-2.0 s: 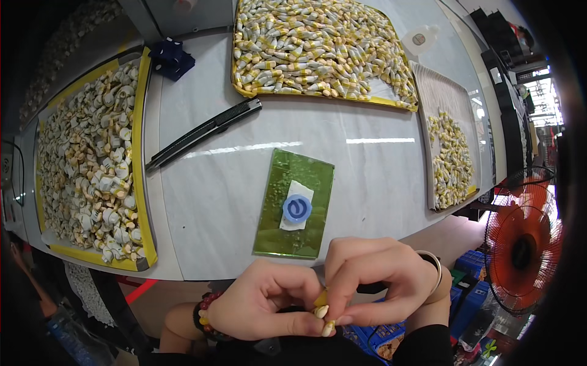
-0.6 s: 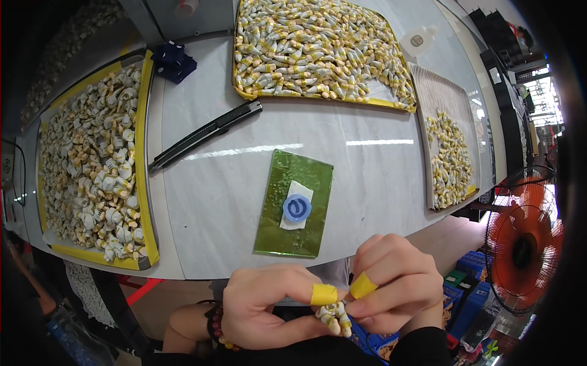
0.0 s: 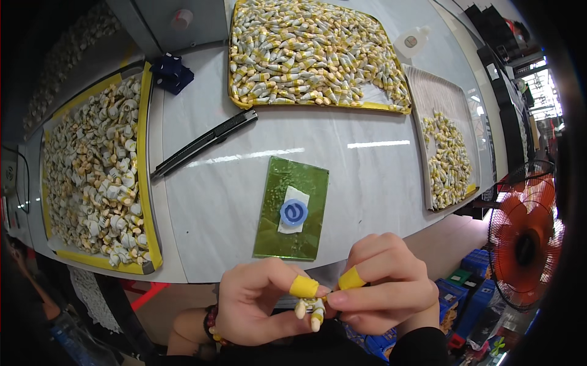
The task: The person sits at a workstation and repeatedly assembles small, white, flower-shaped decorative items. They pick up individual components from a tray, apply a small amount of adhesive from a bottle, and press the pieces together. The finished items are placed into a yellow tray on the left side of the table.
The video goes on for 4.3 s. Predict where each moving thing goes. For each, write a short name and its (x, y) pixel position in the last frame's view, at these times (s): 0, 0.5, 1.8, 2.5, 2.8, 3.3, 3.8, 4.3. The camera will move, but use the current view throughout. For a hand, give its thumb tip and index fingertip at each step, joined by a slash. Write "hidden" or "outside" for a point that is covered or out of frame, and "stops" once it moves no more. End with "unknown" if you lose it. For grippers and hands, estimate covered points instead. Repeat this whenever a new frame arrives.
white and yellow figurine body: (311, 311) (307, 310) (316, 308) (318, 305) (319, 307) (184, 323) hidden hidden
left hand: (317, 323)/(305, 289) (302, 318)/(308, 298) (314, 316)/(315, 299) (320, 314)/(313, 295) (314, 328)/(316, 299) (179, 306)/(169, 288) (72, 69)/(70, 59) (92, 48)/(89, 34)
right hand: (335, 311)/(331, 302) (321, 309)/(318, 315) (331, 317)/(333, 314) (334, 306)/(328, 312) (335, 319)/(330, 313) (371, 288)/(369, 294) (396, 272)/(396, 273) (412, 274)/(413, 265)

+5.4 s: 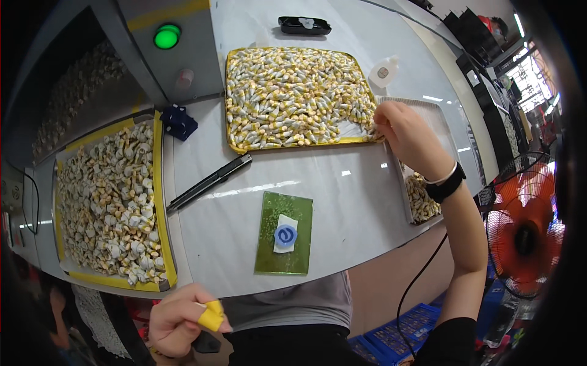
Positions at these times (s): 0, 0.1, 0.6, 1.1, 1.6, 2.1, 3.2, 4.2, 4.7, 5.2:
white and yellow figurine body: hidden (217, 319) (262, 313) (271, 310) (291, 312) (303, 323) (254, 311) (233, 284) (235, 279) (234, 279)
translucent glue bottle: (383, 72) (383, 72) (383, 72) (383, 72) (383, 72) (383, 72) (399, 65) (359, 232) stops
left hand: (194, 325)/(222, 318) (210, 329)/(232, 305) (255, 329)/(260, 301) (248, 312)/(279, 301) (270, 308)/(292, 308) (292, 312)/(306, 318) (246, 320)/(255, 297) (224, 301)/(230, 269) stops
right hand: (383, 126)/(384, 123) (376, 139)/(376, 131) (318, 242)/(297, 230) (312, 256)/(305, 245) (313, 297)/(297, 299) (321, 303)/(306, 304) (393, 59)/(393, 60) (353, 249)/(372, 230) (355, 250)/(370, 228) (354, 247)/(368, 227)

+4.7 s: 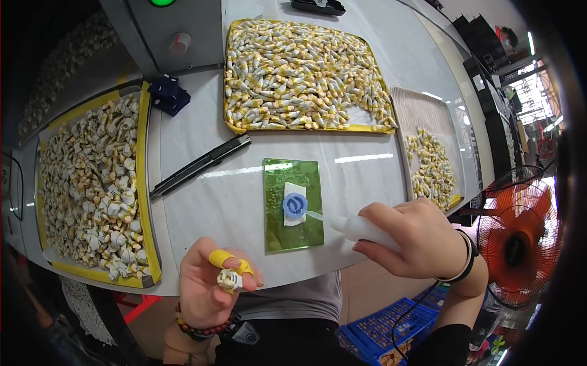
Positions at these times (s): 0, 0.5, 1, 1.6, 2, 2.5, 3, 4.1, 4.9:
translucent glue bottle: (369, 231) (368, 229) (370, 218) (408, 63) (401, 63) stops
small white and yellow limb piece: hidden hidden hidden hidden hidden hidden (393, 116) (310, 211) (307, 210)
left hand: (217, 301)/(228, 263) (217, 301)/(225, 263) (215, 301)/(226, 263) (218, 301)/(227, 263) (220, 304)/(228, 265) (218, 304)/(226, 263) (221, 306)/(229, 266) (222, 308)/(231, 269) (226, 313)/(233, 272)
right hand: (361, 249)/(378, 226) (360, 246)/(376, 225) (368, 235)/(373, 210) (408, 61)/(408, 59) (405, 88)/(416, 83) (395, 124)/(400, 116) (398, 124)/(396, 114) (328, 216)/(323, 210) (335, 219)/(321, 208)

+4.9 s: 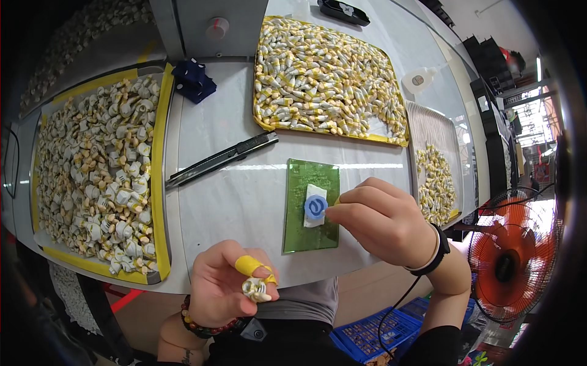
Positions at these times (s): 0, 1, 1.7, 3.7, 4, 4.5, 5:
white and yellow figurine body: (256, 290) (314, 324) (324, 322) (281, 329) (276, 330) (295, 326) (310, 329)
small white and yellow limb piece: (326, 212) (331, 331) (342, 327) (294, 343) (293, 341) (313, 334) (326, 336)
small white and yellow limb piece: hidden (330, 315) (337, 310) (336, 215) (327, 210) (323, 316) (323, 322)
left hand: (249, 315)/(254, 272) (320, 336)/(314, 311) (330, 333)/(327, 307) (278, 350)/(282, 311) (278, 348)/(278, 312) (297, 340)/(298, 313) (314, 336)/(313, 312)
right hand: (351, 223)/(340, 212) (335, 309)/(344, 310) (344, 299)/(353, 301) (361, 226)/(357, 215) (349, 225)/(342, 212) (330, 309)/(343, 308) (326, 321)/(344, 319)

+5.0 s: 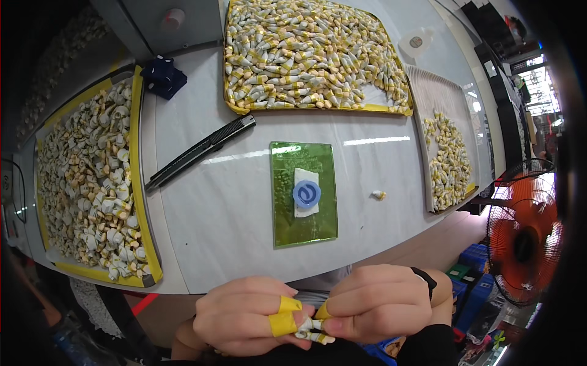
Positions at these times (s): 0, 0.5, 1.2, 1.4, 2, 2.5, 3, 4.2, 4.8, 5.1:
white and yellow figurine body: (305, 330) (306, 333) (306, 325) (309, 325) (314, 327) (318, 324) hidden hidden hidden hidden
white and yellow figurine body: hidden hidden hidden hidden hidden hidden hidden hidden (261, 335) (288, 315)
small white and yellow limb piece: (378, 194) (378, 194) (378, 194) (378, 194) (378, 194) (378, 194) (378, 194) hidden (316, 195) (318, 198)
left hand: (311, 337)/(305, 315) (311, 340)/(305, 318) (312, 336)/(305, 304) (311, 333)/(307, 306) (315, 333)/(314, 307) (314, 333)/(315, 306) (45, 178)/(40, 152) unknown
right hand: (322, 322)/(340, 322) (323, 322)/(341, 324) (327, 324)/(328, 316) (323, 328)/(321, 317) (327, 327)/(323, 319) (322, 328)/(322, 319) (380, 283)/(393, 271) (381, 201)/(385, 195) (346, 213)/(330, 197) (346, 208)/(330, 197)

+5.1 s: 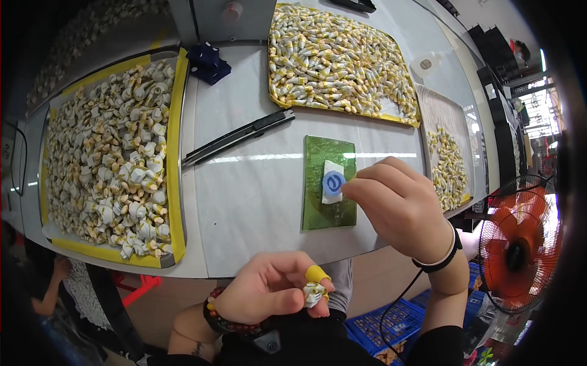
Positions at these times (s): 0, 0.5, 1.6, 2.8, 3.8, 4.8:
white and yellow figurine body: (314, 294) (340, 293) (354, 297) (345, 298) (307, 306) (279, 318)
small white and yellow limb piece: (343, 188) (352, 285) (358, 286) (362, 304) (317, 320) (290, 332)
left hand: (299, 298)/(317, 286) (325, 281)/(343, 291) (344, 288)/(353, 295) (345, 317)/(346, 280) (311, 329)/(310, 288) (278, 346)/(286, 299)
right hand: (365, 199)/(354, 187) (376, 282)/(370, 273) (377, 284)/(375, 272) (387, 297)/(379, 297) (442, 161)/(445, 154) (355, 196)/(351, 189)

